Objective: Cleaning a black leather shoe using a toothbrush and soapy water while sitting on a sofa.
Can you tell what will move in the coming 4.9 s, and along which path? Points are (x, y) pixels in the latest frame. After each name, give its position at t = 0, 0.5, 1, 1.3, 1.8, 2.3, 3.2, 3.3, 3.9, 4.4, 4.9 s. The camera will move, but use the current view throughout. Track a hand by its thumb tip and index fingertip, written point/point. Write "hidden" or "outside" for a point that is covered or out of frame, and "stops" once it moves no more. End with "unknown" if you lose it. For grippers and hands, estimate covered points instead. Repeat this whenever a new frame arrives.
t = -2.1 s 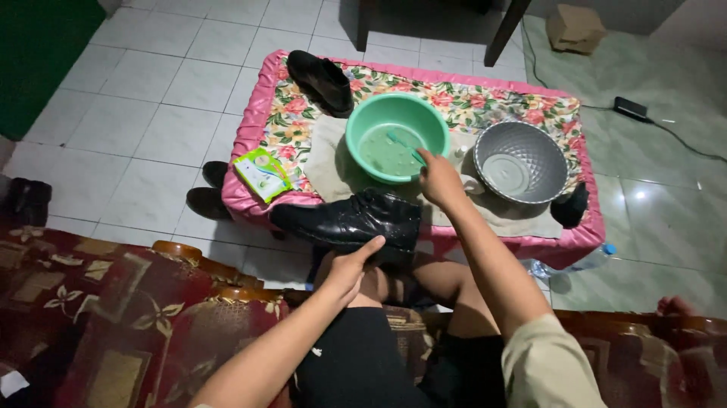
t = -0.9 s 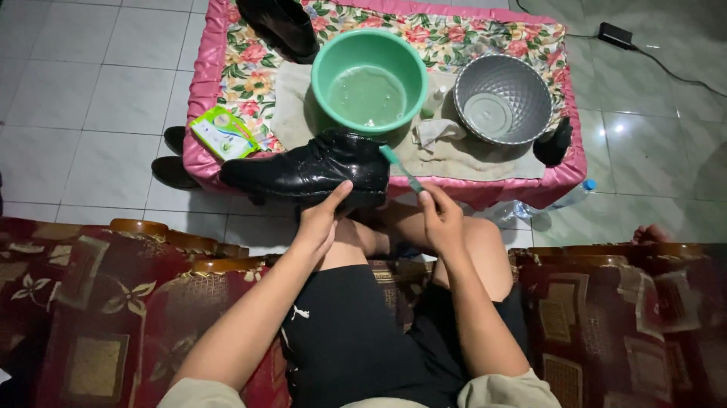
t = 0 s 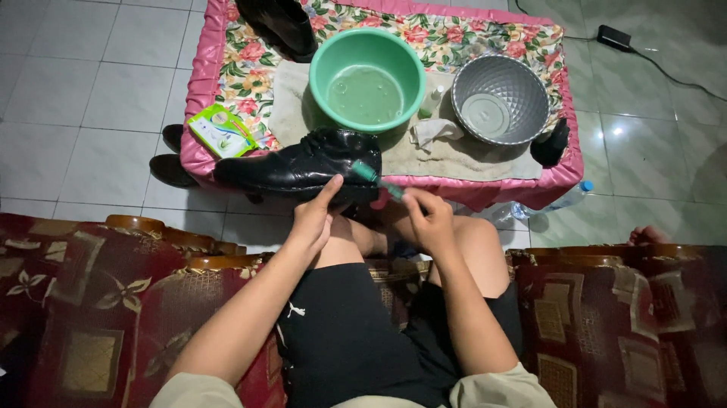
black leather lace-up shoe: (303, 167) (305, 167) (315, 164) (319, 167) (318, 158) (323, 160) (328, 162) (332, 165) stops
green toothbrush: (382, 184) (386, 190) (396, 187) (398, 187) (392, 181) (394, 172) (405, 202) (404, 205) (401, 188) (397, 184) (383, 190)
left hand: (343, 180)/(331, 181) (337, 174)/(335, 179) (341, 175)/(339, 182) (349, 178)/(339, 182) (347, 170)/(337, 173) (345, 164)/(340, 170) (344, 174)/(339, 177) (348, 177)/(343, 181) (358, 184)/(344, 177) (366, 205)/(335, 205) (376, 202)/(333, 201)
right hand: (404, 196)/(402, 191) (406, 195)/(402, 198) (413, 188)/(412, 188) (414, 187)/(411, 191) (411, 183)/(410, 185) (414, 175)/(411, 181) (421, 202)/(420, 204) (418, 203)/(417, 204) (422, 191)/(422, 196) (414, 187)/(416, 193) (400, 193)/(402, 205)

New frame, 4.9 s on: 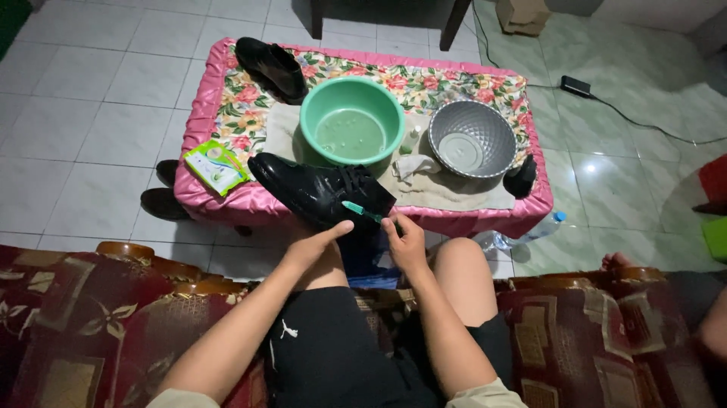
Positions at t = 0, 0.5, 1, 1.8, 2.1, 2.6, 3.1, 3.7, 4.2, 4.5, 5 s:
black leather lace-up shoe: (321, 192) (330, 196) (323, 192) (319, 185) (326, 192) (328, 191) (341, 198) (325, 198) (330, 189) (330, 193) (313, 204)
green toothbrush: (368, 214) (381, 221) (374, 211) (361, 200) (357, 196) (351, 216) (352, 209) (359, 206) (421, 136) (375, 130) (363, 139)
left hand: (360, 221)/(322, 224) (368, 224)/(333, 223) (358, 228)/(320, 226) (358, 217)/(320, 207) (359, 231)/(324, 224) (365, 220)/(343, 223) (362, 237)/(335, 224) (358, 231)/(319, 207) (355, 224)/(336, 217) (321, 211)/(320, 196) (281, 178)/(300, 185)
right hand: (384, 217)/(386, 228) (397, 226)/(399, 239) (391, 216)/(392, 228) (377, 211)/(389, 226) (374, 212)/(384, 225) (370, 219)/(381, 229) (371, 217)/(380, 230) (377, 217)/(384, 239) (434, 154)/(437, 167) (393, 140)/(388, 130) (375, 142)/(376, 144)

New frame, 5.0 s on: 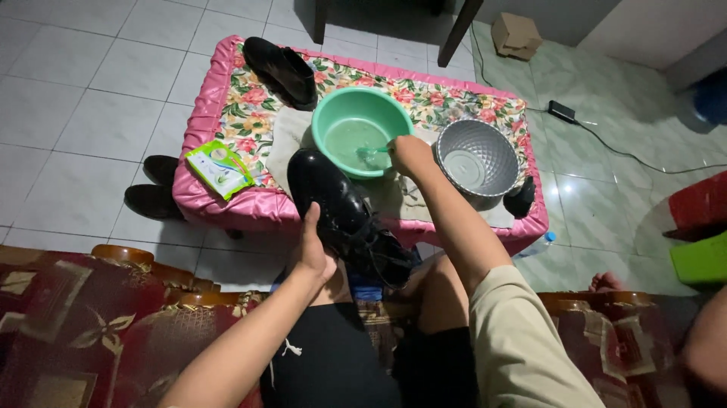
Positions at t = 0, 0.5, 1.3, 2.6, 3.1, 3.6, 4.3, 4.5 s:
black leather lace-up shoe: (343, 218) (348, 214) (377, 219) (387, 228) (380, 232) (376, 231) (365, 234) (370, 241)
green toothbrush: (379, 151) (415, 152) (389, 217) (379, 202) (390, 184) (397, 204) (390, 209) (396, 192)
left hand: (317, 191)/(327, 196) (320, 194)/(334, 195) (352, 206)/(351, 222) (365, 196)/(371, 210) (351, 214)/(344, 244) (354, 200)/(352, 232) (327, 199)/(340, 222) (335, 219)/(338, 240)
right hand: (392, 155)/(392, 157) (430, 160)/(428, 165) (406, 209)/(416, 205) (398, 200)/(409, 201) (408, 190)/(409, 197) (410, 196)/(413, 208) (402, 202)/(410, 214) (409, 195)/(413, 206)

